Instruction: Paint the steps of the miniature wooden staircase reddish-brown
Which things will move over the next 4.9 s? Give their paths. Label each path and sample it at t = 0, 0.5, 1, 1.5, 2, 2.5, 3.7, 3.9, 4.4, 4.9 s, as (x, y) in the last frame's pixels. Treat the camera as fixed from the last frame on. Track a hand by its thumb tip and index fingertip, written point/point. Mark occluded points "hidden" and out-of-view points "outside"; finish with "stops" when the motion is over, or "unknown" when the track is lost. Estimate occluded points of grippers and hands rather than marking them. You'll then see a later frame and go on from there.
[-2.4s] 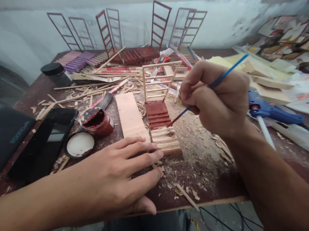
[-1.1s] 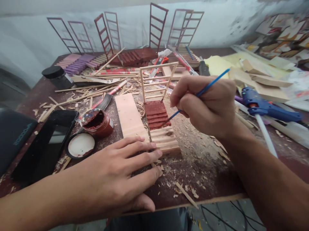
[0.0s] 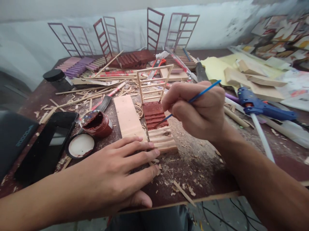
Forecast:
blue-handled paintbrush: (189, 102) (213, 80) (212, 78) (228, 67) (187, 78) (97, 99) (214, 89) (204, 97) (198, 99) (204, 97)
left hand: (155, 203)/(160, 170) (152, 204)/(161, 173) (152, 198)/(160, 170) (152, 193)/(159, 168) (154, 210)/(167, 178) (155, 226)/(167, 187) (154, 204)/(164, 172) (155, 203)/(163, 172) (154, 201)/(161, 170) (155, 201)/(161, 170)
right hand: (172, 105)/(168, 117) (196, 75)/(197, 79) (207, 63)/(213, 60) (226, 54)/(236, 50) (189, 66)/(201, 53) (87, 102)/(84, 96) (211, 72)/(191, 111) (195, 86)/(183, 119) (183, 93)/(178, 120) (188, 89)/(185, 118)

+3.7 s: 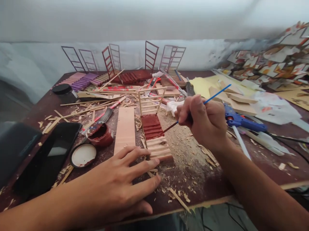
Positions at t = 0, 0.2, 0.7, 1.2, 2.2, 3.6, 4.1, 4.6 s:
blue-handled paintbrush: (196, 109) (189, 115) (185, 116) (189, 114) (190, 120) (188, 116) (187, 114) (187, 117)
right hand: (192, 98)/(181, 124) (182, 107)/(175, 130) (174, 111)/(171, 131) (177, 108)/(177, 130) (172, 118)/(175, 134) (171, 111)/(174, 134) (172, 108)/(176, 131) (171, 112)/(175, 133)

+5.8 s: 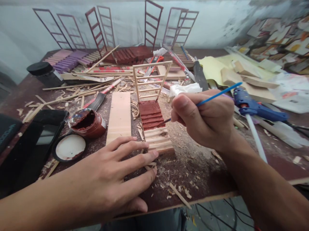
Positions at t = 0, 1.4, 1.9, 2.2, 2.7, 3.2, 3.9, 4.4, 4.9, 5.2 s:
blue-handled paintbrush: (199, 104) (200, 95) (192, 96) (187, 100) (194, 97) (197, 98) (191, 95) (183, 90) stops
right hand: (176, 98)/(179, 124) (181, 83)/(178, 119) (178, 85)/(173, 116) (168, 96)/(172, 121) (174, 92)/(177, 120) (173, 93)/(177, 120) (172, 91)/(176, 117) (165, 96)/(170, 110) (164, 93)/(172, 113) (164, 93)/(173, 113)

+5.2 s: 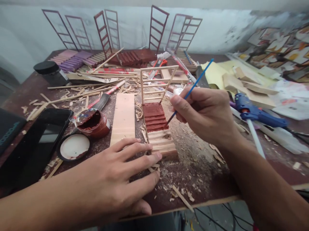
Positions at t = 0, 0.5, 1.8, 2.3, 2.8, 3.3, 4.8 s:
blue-handled paintbrush: (189, 93) (191, 98) (182, 103) (183, 112) (184, 121) (187, 124) (191, 123)
left hand: (154, 207)/(160, 175) (152, 209)/(159, 176) (153, 208)/(157, 177) (152, 211)/(157, 178) (152, 212)/(160, 177) (152, 216)/(159, 180) (149, 216)/(153, 184)
right hand: (171, 96)/(178, 116) (172, 102)/(175, 116) (166, 109)/(167, 118) (172, 114)/(181, 129) (177, 115)/(179, 131) (182, 121)/(183, 133) (190, 117)/(185, 120)

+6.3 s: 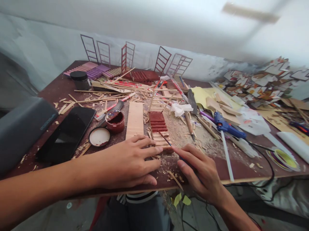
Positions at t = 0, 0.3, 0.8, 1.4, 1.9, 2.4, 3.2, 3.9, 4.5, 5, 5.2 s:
blue-handled paintbrush: (177, 152) (178, 156) (181, 154) (182, 157) (180, 150) (183, 148) (186, 151) (184, 155) (188, 156) (190, 153) (187, 152)
right hand: (180, 161)/(172, 148) (178, 165)/(173, 156) (187, 163)/(178, 155) (185, 166)/(179, 158) (183, 155)/(178, 153) (185, 153)/(182, 151) (189, 157)/(185, 155) (187, 162)/(184, 159) (192, 164)/(188, 161) (192, 160)/(190, 157) (190, 159)/(187, 155)

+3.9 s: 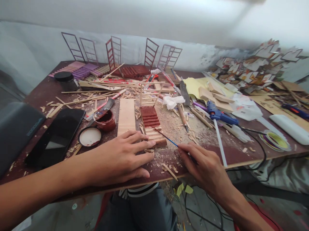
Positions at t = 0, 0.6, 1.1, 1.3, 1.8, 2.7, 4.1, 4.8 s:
blue-handled paintbrush: (177, 146) (181, 146) (183, 143) (180, 143) (176, 132) (178, 123) (106, 103) (187, 89)
left hand: (149, 174)/(155, 158) (150, 174)/(156, 158) (149, 174)/(155, 157) (149, 174)/(156, 158) (149, 174)/(156, 158) (150, 173)/(155, 157) (150, 176)/(148, 158) (151, 176)/(154, 157)
right hand: (181, 152)/(177, 150) (185, 154)/(181, 151) (185, 150)/(183, 147) (183, 149)/(180, 146) (183, 136)/(178, 135) (187, 124)/(185, 126) (105, 100)/(110, 107) (192, 76)/(186, 88)

